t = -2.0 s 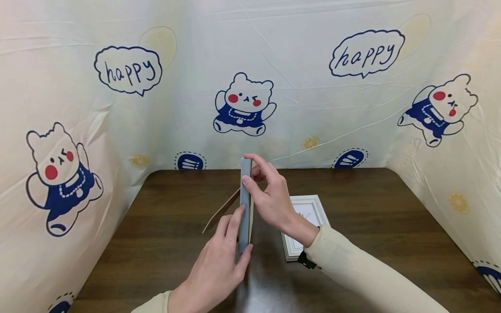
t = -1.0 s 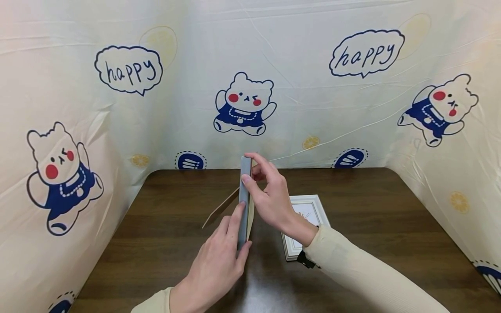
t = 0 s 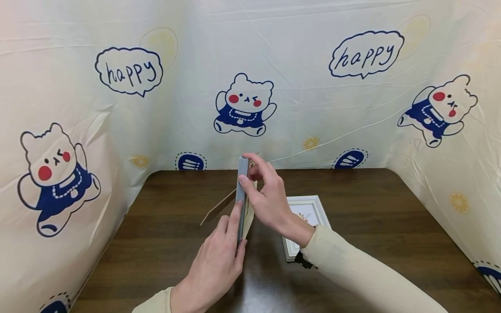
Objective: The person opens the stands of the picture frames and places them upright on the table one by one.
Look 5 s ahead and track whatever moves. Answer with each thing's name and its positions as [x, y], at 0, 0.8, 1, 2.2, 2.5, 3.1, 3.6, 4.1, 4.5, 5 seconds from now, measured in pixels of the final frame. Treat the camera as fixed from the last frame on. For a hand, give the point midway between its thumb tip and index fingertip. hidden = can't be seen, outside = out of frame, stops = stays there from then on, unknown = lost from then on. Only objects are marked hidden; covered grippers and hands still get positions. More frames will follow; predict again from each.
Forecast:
silver picture frame with kitten photo: [247, 197] [246, 192] [246, 191] [248, 190] [248, 190] [246, 188] [244, 187] [242, 186] [240, 184] [238, 183]
left hand: [237, 223] [231, 218] [230, 217] [225, 214] [225, 215] [223, 215] [220, 215] [215, 212] [212, 210] [209, 208]
right hand: [233, 166] [231, 164] [230, 163] [223, 167] [222, 167] [220, 168] [233, 165] [248, 161] [253, 161] [254, 160]

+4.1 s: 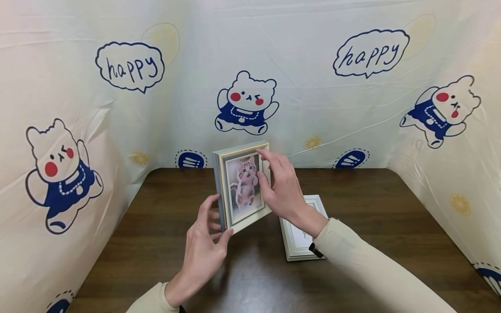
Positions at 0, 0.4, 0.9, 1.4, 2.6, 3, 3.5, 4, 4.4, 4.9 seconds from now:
silver picture frame with kitten photo: [245, 187] [242, 185] [240, 183] [239, 182] [237, 183] [237, 181] [236, 180] [233, 182] stops
left hand: [218, 214] [214, 212] [211, 209] [208, 207] [204, 203] [204, 201] [203, 199] [201, 198] stops
right hand: [252, 161] [256, 162] [257, 161] [257, 160] [255, 163] [251, 168] [251, 170] [249, 174] [247, 177] [246, 180]

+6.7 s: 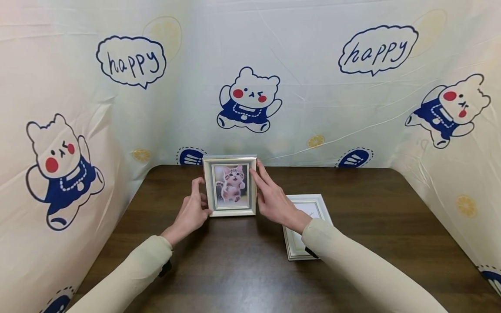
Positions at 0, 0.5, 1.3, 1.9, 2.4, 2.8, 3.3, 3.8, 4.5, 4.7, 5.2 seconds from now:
left hand: [201, 197] [199, 197] [201, 194] [233, 205] [246, 210] [252, 214] [259, 220] [267, 228] [280, 234] stops
right hand: [248, 182] [250, 182] [265, 187] [277, 198] [283, 201] [284, 202] [290, 202] [306, 201] [322, 214] [322, 215] [321, 218]

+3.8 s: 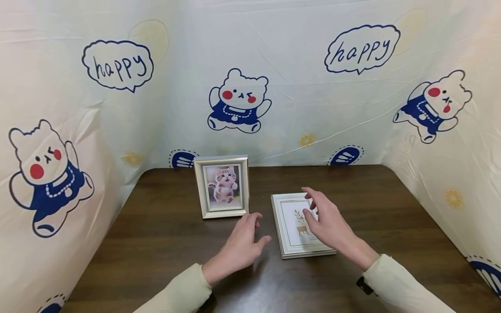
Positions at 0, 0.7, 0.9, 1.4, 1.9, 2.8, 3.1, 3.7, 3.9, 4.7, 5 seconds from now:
left hand: [259, 228] [273, 233] [275, 234] [274, 236] [273, 238] [275, 238] [273, 237] [275, 239] [273, 239] [271, 233] [269, 224]
right hand: [296, 200] [314, 212] [314, 213] [313, 216] [310, 214] [307, 218] [308, 218] [307, 219] [307, 219] [308, 214] [309, 212]

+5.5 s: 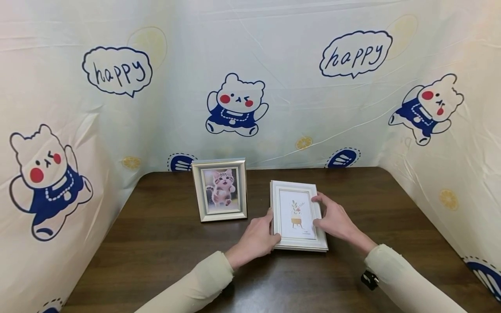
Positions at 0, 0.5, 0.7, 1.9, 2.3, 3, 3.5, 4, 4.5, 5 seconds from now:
white picture frame with plant print: [297, 215] [297, 210] [296, 209] [298, 206] [298, 205] [297, 203] [297, 201] stops
left hand: [266, 222] [268, 217] [270, 214] [271, 213] stops
right hand: [307, 211] [308, 208] [308, 207] [309, 205] [309, 203] [308, 201] [307, 200] [306, 198] stops

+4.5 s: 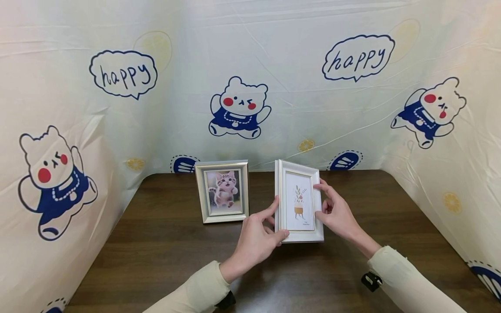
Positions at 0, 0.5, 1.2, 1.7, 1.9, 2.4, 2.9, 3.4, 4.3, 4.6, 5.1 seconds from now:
white picture frame with plant print: [299, 202] [298, 200] [298, 199] [296, 197] [297, 197] [294, 197] [293, 196] stops
right hand: [307, 200] [306, 199] [306, 196] [313, 186] [307, 187] [285, 184] [278, 184] [278, 182] [277, 175] [278, 174] [280, 171]

